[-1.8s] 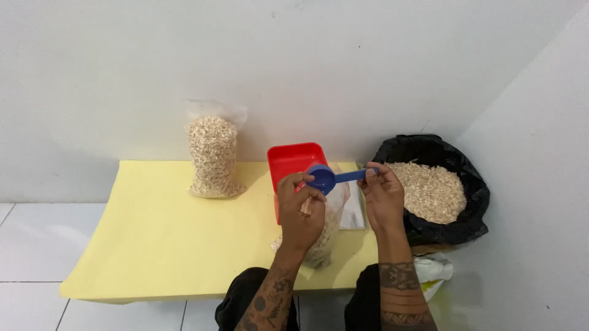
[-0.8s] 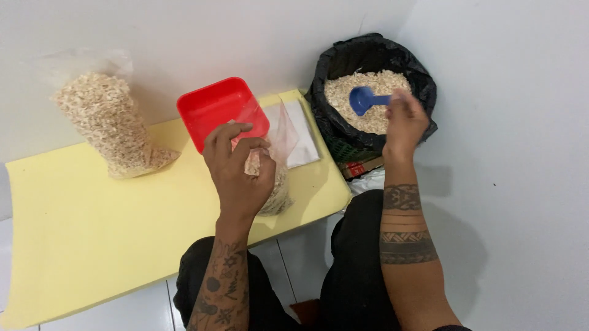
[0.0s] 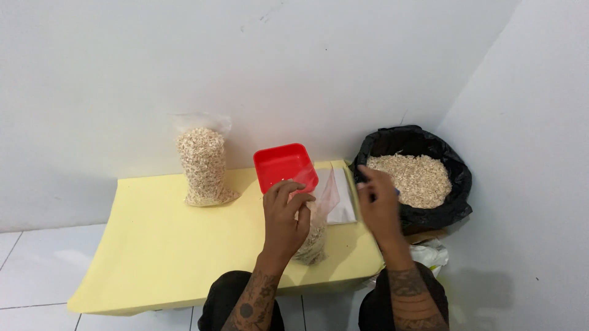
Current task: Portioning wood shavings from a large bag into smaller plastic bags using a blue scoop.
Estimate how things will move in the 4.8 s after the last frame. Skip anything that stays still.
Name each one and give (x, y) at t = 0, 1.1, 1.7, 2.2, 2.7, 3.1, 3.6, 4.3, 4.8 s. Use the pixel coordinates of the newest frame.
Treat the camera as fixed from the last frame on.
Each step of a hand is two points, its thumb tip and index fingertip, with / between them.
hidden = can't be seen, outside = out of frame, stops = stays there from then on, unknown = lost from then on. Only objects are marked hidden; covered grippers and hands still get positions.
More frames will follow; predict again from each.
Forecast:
partly filled clear bag of shavings: (313, 230) (307, 219) (305, 215) (299, 214) (302, 219) (299, 203) (280, 137) (282, 142) (283, 143)
left hand: (302, 203)/(314, 202) (278, 196)/(285, 195) (266, 193)/(277, 195) (269, 215)/(263, 200) (313, 256)/(291, 215) (305, 242)/(280, 202) (273, 160)/(251, 140) (267, 153)/(256, 147) (268, 163)/(257, 156)
right hand: (361, 186)/(359, 166) (354, 181)/(341, 182) (349, 178)/(338, 177) (346, 198)/(333, 174) (312, 264)/(309, 220) (316, 248)/(318, 201) (281, 174)/(298, 139) (275, 179)/(302, 143) (279, 182)/(310, 144)

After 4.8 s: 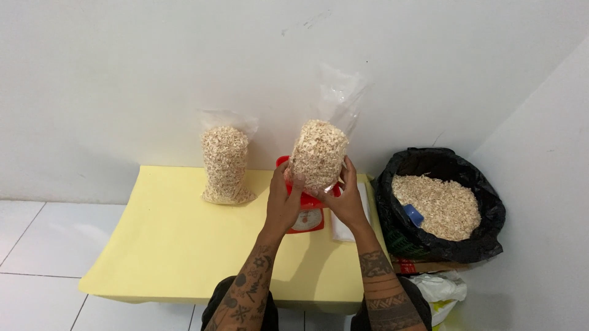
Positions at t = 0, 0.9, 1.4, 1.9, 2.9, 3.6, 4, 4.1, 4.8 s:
blue plastic scoop: (413, 216) (413, 216) (413, 216) (413, 216) (413, 216) (422, 206) (441, 203) (454, 207) (428, 243)
partly filled clear bag of shavings: (319, 152) (322, 151) (322, 144) (315, 183) (324, 234) stops
black bag-lined bin of wood shavings: (438, 206) (438, 206) (438, 206) (438, 206) (438, 206) (438, 206) (438, 206) (443, 190) (440, 216)
left hand: (302, 170)/(289, 161) (302, 166)/(285, 153) (319, 179)/(292, 153) (314, 226)/(289, 182) (305, 260)/(285, 228) (343, 258)/(342, 250) (394, 207)/(384, 202) (398, 200)/(382, 200) (390, 242)/(382, 237)
right hand: (308, 191)/(345, 156) (320, 183)/(351, 161) (317, 181)/(332, 156) (332, 216)/(338, 183) (354, 261)/(351, 233) (409, 228)/(416, 209) (442, 208)/(440, 202) (464, 209)/(460, 204) (427, 245)/(433, 252)

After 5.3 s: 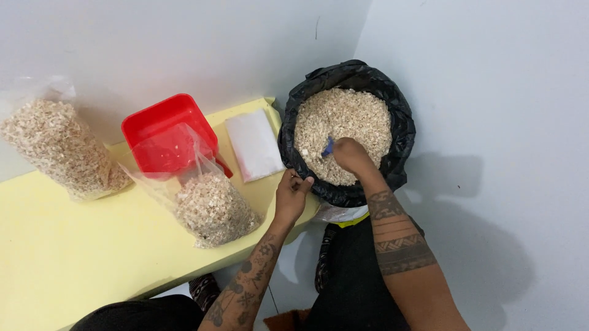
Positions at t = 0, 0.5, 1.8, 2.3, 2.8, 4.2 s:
blue plastic scoop: (329, 148) (343, 123) (320, 102) (212, 115) (188, 161) (181, 165)
partly filled clear bag of shavings: (209, 203) (209, 203) (209, 203) (209, 203) (217, 214) (226, 213)
black bag-lined bin of wood shavings: (346, 131) (344, 123) (342, 111) (337, 114) stops
left hand: (308, 179)/(303, 177) (310, 167)/(304, 165) (279, 119)/(264, 113) (166, 190)/(162, 160) (178, 209)/(183, 200) (180, 208)/(172, 194)
right hand: (337, 144)/(335, 153) (359, 132)/(369, 118) (338, 126)/(335, 109) (242, 133)/(237, 115) (220, 166)/(212, 152) (212, 169)/(201, 153)

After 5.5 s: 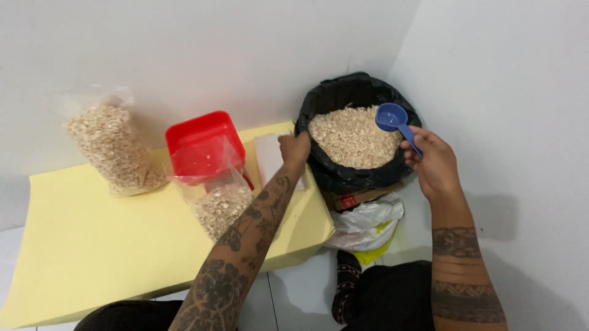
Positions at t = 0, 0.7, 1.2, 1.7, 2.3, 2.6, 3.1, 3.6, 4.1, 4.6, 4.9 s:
blue plastic scoop: (397, 123) (377, 137) (353, 145) (342, 156) (353, 150) (351, 154) (352, 148) (353, 134) (296, 129) (223, 145) (229, 182)
partly filled clear bag of shavings: (221, 206) (221, 206) (221, 206) (221, 206) (221, 206) (221, 206) (221, 206) (221, 206) (221, 206) (232, 222) (241, 220)
black bag-lined bin of wood shavings: (358, 133) (363, 146) (367, 159) (362, 157) (360, 157) (357, 148) (358, 144) (351, 136) stops
left hand: (304, 135)/(290, 138) (311, 168)/(302, 156) (311, 189)/(304, 174) (309, 183)/(301, 171) (309, 183)/(301, 172) (307, 167)/(299, 159) (309, 151)/(303, 155) (317, 200)/(317, 186) (210, 194)/(210, 168) (189, 206)/(199, 202) (197, 227)/(205, 230)
right hand: (418, 138)/(411, 129) (389, 153)/(389, 147) (363, 162)/(362, 148) (359, 160)/(354, 159) (369, 157)/(363, 151) (368, 158)/(363, 154) (363, 160)/(363, 151) (364, 150)/(366, 141) (318, 147)/(317, 132) (250, 152)/(245, 137) (252, 180)/(249, 172)

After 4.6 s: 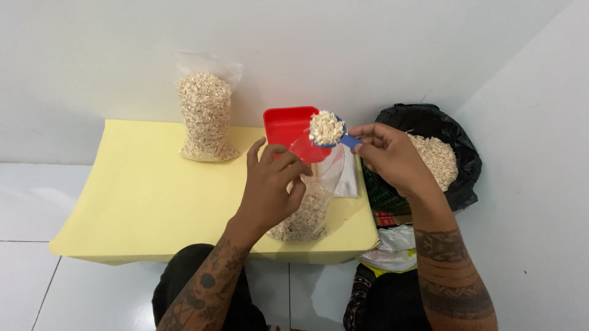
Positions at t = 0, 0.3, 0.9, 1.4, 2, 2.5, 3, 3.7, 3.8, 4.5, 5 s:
blue plastic scoop: (334, 133) (336, 166) (329, 176) (330, 156) (332, 149) (369, 130) (438, 138) (445, 160) (444, 166) (388, 171) (385, 188)
partly filled clear bag of shavings: (307, 204) (317, 204) (313, 213) (318, 206) (322, 196) (321, 189) (305, 190) stops
black bag-lined bin of wood shavings: (423, 158) (423, 158) (423, 158) (423, 158) (423, 158) (423, 158) (423, 158) (410, 163) (411, 169) (416, 186) (411, 175)
left hand: (296, 178)/(307, 176) (305, 197)/(313, 201) (313, 188)/(320, 191) (312, 174)/(320, 179) (308, 178)/(323, 161) (318, 192)/(328, 186) (378, 203)/(386, 195) (365, 178)/(360, 174) (365, 188)/(356, 183) (364, 207)/(361, 202) (359, 195)/(356, 189)
right hand: (361, 145)/(353, 132) (364, 169)/(355, 162) (345, 176)/(342, 173) (346, 157)/(344, 154) (352, 147)/(352, 147) (392, 140)/(390, 140) (450, 154)/(448, 155) (453, 175)/(448, 174) (454, 178)/(448, 178) (403, 186)/(396, 181) (397, 190)/(390, 192)

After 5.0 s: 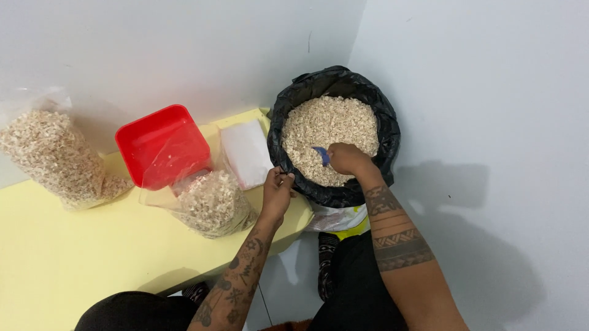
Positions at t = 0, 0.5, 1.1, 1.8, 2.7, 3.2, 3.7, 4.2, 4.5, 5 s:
blue plastic scoop: (322, 155) (349, 137) (339, 131) (340, 122) (340, 112) (282, 113) (221, 145) (216, 164) (207, 164) (199, 164)
partly filled clear bag of shavings: (210, 197) (210, 197) (210, 197) (210, 197) (210, 197) (234, 200) (227, 192) (228, 193) (227, 188) (223, 192)
black bag-lined bin of wood shavings: (333, 136) (338, 134) (340, 142) (336, 124) (325, 122) stops
left hand: (290, 175)/(288, 170) (292, 170)/(291, 166) (298, 174)/(295, 172) (288, 151)/(297, 152) (270, 205)/(273, 182) (204, 205)/(206, 198) (210, 208)/(211, 203) (204, 203)/(207, 197) stops
right hand: (333, 153)/(330, 157) (371, 141)/(363, 142) (359, 135)/(353, 136) (357, 130)/(355, 122) (361, 122)/(356, 114) (315, 125)/(303, 115) (259, 145)/(246, 140) (241, 169)/(234, 159) (237, 177)/(219, 167) (235, 176)/(215, 174)

